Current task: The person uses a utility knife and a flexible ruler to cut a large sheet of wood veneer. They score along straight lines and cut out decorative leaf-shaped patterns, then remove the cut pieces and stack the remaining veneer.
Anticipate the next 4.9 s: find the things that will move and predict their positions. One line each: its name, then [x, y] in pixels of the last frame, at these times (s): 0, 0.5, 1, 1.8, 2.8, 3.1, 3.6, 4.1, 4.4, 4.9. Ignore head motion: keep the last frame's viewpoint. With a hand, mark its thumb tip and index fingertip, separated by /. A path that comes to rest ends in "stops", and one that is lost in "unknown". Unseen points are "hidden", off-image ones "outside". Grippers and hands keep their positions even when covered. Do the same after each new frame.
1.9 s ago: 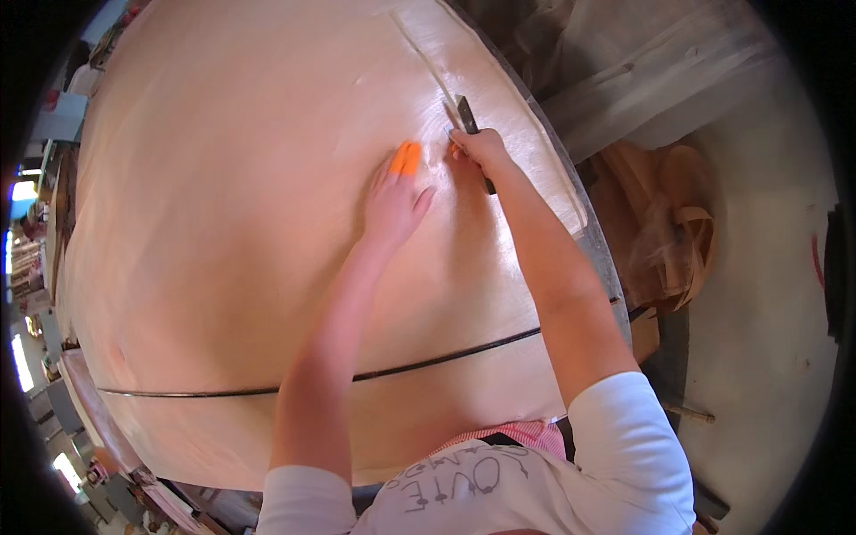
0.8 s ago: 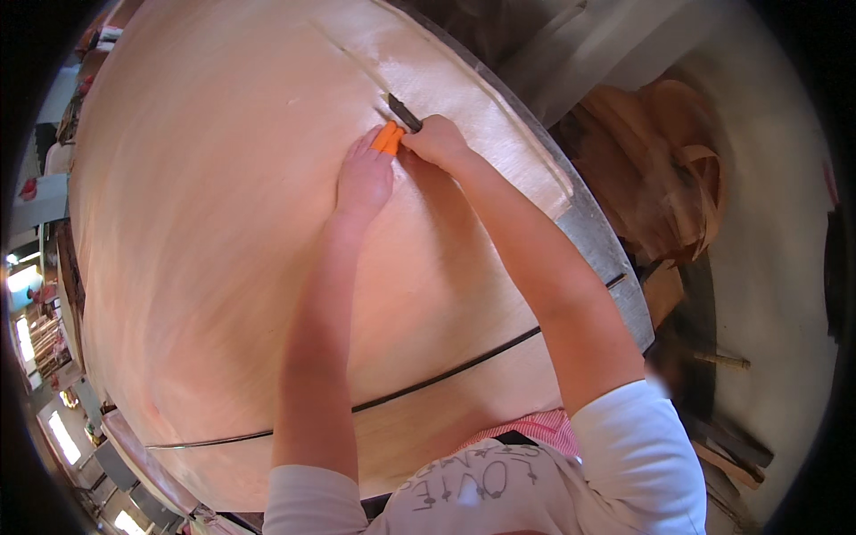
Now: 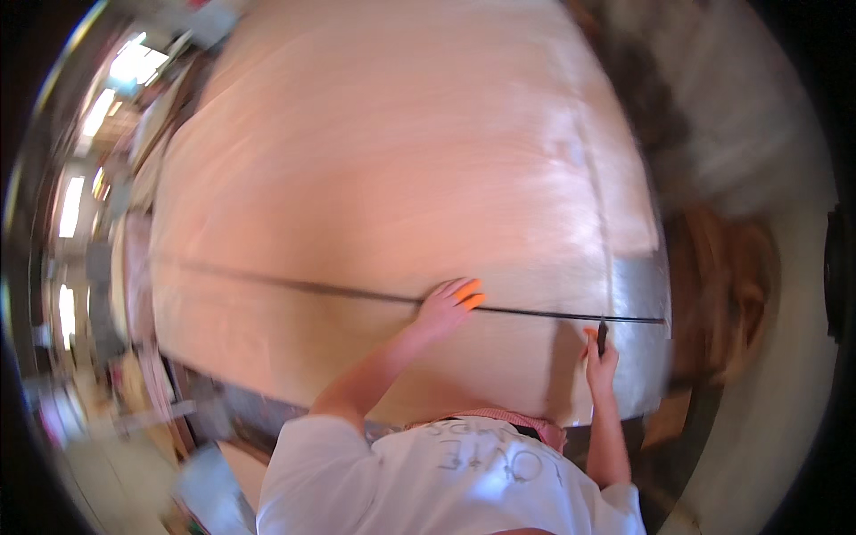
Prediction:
black utility knife: [602, 340] [523, 402] [474, 434] [436, 466] [298, 386] [289, 369] [292, 396] [289, 403] [295, 404] [236, 378]
veneer piece with leaf-shaped cutouts: hidden hidden [258, 330] [258, 330] [258, 330] [258, 330] [258, 330] [258, 330] [266, 346] [239, 347]
left hand: [471, 315]/[479, 296] [427, 319]/[418, 295] unknown
right hand: [591, 336]/[585, 331] [522, 402]/[519, 392] [475, 435]/[469, 428] [440, 470]/[437, 463] [290, 380]/[289, 377] [282, 361]/[280, 358] [287, 388]/[290, 383] [286, 394]/[291, 388] [292, 394]/[296, 391] [231, 377]/[231, 370]

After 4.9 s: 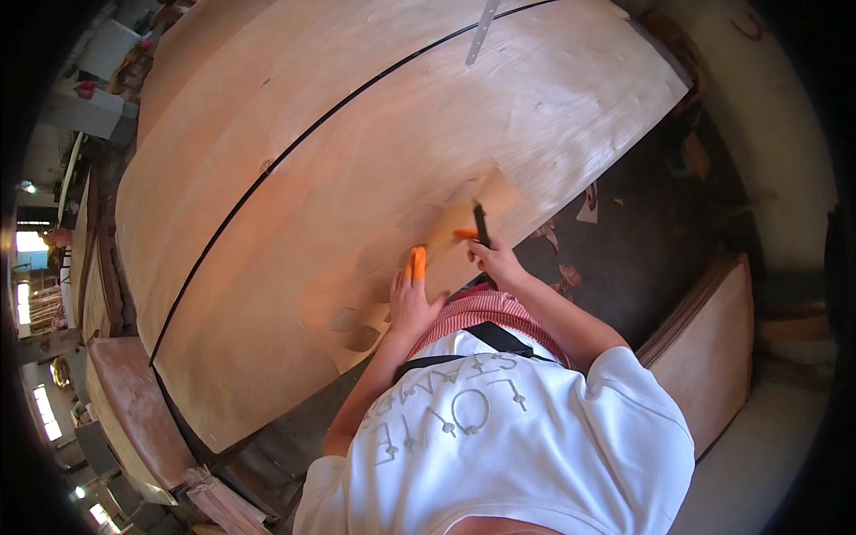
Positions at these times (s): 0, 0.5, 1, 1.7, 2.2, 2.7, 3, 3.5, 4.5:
black utility knife: [483, 231] [479, 180] [490, 184] [480, 199] [440, 216] [441, 172] [411, 115] [415, 140] [379, 176]
veneer piece with leaf-shaped cutouts: [401, 261] [320, 244] [230, 328] [211, 351] [220, 344] [218, 220] [294, 215] [301, 236] [296, 234]
left hand: [440, 288]/[415, 252] [328, 327]/[337, 336] [244, 421]/[251, 422] [193, 414]/[191, 412] [192, 391]/[190, 387] [186, 254]/[180, 234] [297, 244]/[295, 228] [343, 230]/[321, 209] [322, 209]/[304, 199]
right hand: [469, 243]/[459, 237] [491, 179]/[476, 166] [506, 182]/[496, 162] [491, 202]/[481, 178] [455, 214]/[443, 192] [427, 170]/[425, 168] [398, 109]/[391, 116] [401, 136]/[395, 140] [381, 187]/[380, 181]

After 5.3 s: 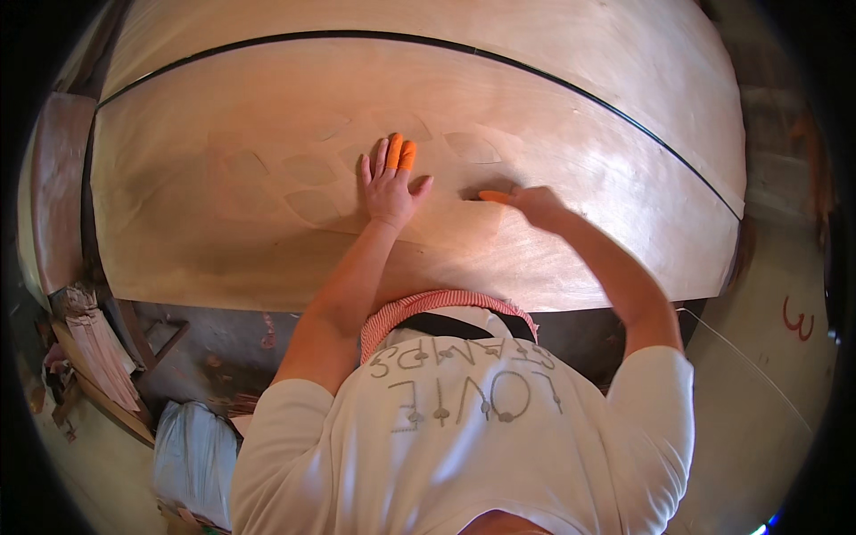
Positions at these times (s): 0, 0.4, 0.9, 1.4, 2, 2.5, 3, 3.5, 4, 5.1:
black utility knife: [492, 198] [468, 167] [488, 180] [491, 217] [510, 191] [494, 215] [633, 133] [615, 236] [722, 326] [700, 265]
veneer piece with leaf-shaped cutouts: [368, 181] [368, 181] [368, 181] [368, 181] [368, 181] [356, 181] [425, 115] [501, 55] stops
left hand: [426, 179]/[411, 148] [426, 178]/[411, 147] [428, 178]/[411, 147] [426, 177]/[411, 148] [425, 178]/[408, 147] [426, 180]/[398, 142] [378, 217]/[345, 179] [413, 243]/[399, 206] [439, 241]/[437, 205] [463, 245]/[466, 214]
right hand: [524, 202]/[485, 195] [506, 166]/[462, 167] [512, 196]/[494, 179] [495, 239]/[499, 243] [511, 203]/[528, 177] [500, 220]/[503, 211] [613, 138]/[614, 134] [620, 227]/[617, 220] [743, 317]/[749, 299] [714, 250]/[714, 244]

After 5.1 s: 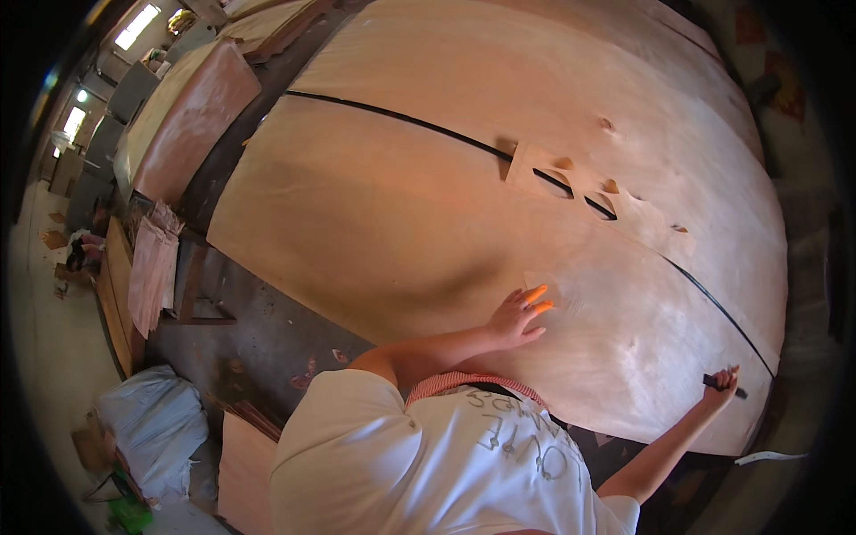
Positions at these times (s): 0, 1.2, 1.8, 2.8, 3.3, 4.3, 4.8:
black utility knife: [724, 387] [581, 339] [568, 293] [574, 320] [544, 289] [593, 356] [591, 354]
short white tape strip: hidden [564, 329] [547, 328] [556, 319] [530, 283] [531, 293] [531, 293]
left hand: [543, 327]/[553, 303] [540, 327]/[552, 297] [543, 321]/[554, 298] [527, 308]/[534, 287] [520, 295]/[527, 273] [535, 276]/[529, 243] [463, 265]/[452, 241]
right hand: [737, 371]/[737, 366] [572, 335]/[568, 328] [558, 302]/[565, 302] [561, 329]/[559, 332] [532, 285]/[530, 290] [589, 345]/[581, 347] [585, 342]/[579, 342]

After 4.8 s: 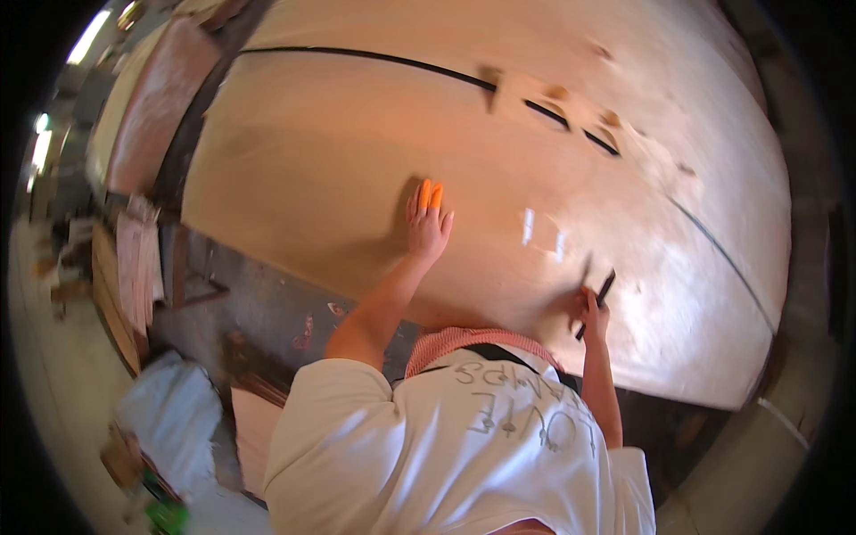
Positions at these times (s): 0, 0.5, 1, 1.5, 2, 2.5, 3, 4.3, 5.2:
black utility knife: [597, 304] [579, 322] [579, 316] [504, 284] [353, 226] [247, 196] [233, 183] [229, 198] [212, 190]
left hand: [450, 214]/[435, 188] [389, 279]/[367, 256] [388, 333]/[367, 316] [348, 383]/[337, 378] [280, 371]/[277, 368] [248, 346]/[250, 343] [197, 291]/[200, 290] [187, 184]/[192, 183] [215, 97]/[221, 88]
right hand: [590, 291]/[583, 290] [580, 329]/[586, 306] [580, 322]/[586, 303] [511, 293]/[509, 271] [363, 236]/[352, 214] [255, 199]/[243, 185] [238, 186]/[231, 170] [226, 191]/[239, 184] [209, 199]/[217, 193]

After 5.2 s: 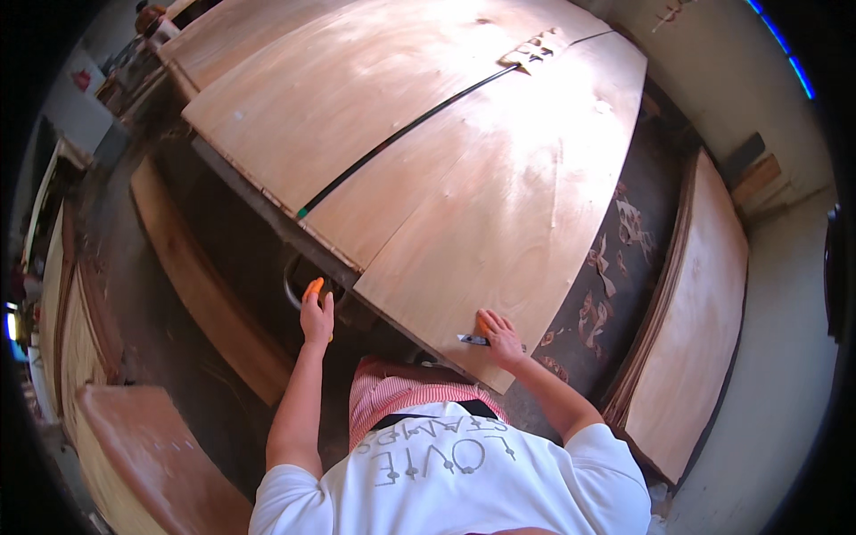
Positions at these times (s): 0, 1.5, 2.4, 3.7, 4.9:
black utility knife: [475, 340] [470, 327] [469, 328] [528, 407] [503, 389]
long black flexible ruler: [435, 110] [414, 77] [508, 184] [527, 227] [589, 191]
large wood veneer sheet: [488, 187] [488, 187] [519, 212] [561, 250] [595, 226]
left hand: [329, 295]/[320, 284] [291, 213]/[282, 216] [404, 334]/[402, 338] [443, 391]/[438, 396] [451, 419]/[453, 413]
right hand: [491, 341]/[484, 329] [478, 341]/[481, 330] [479, 340]/[484, 324] [531, 396]/[531, 387] [490, 388]/[501, 388]

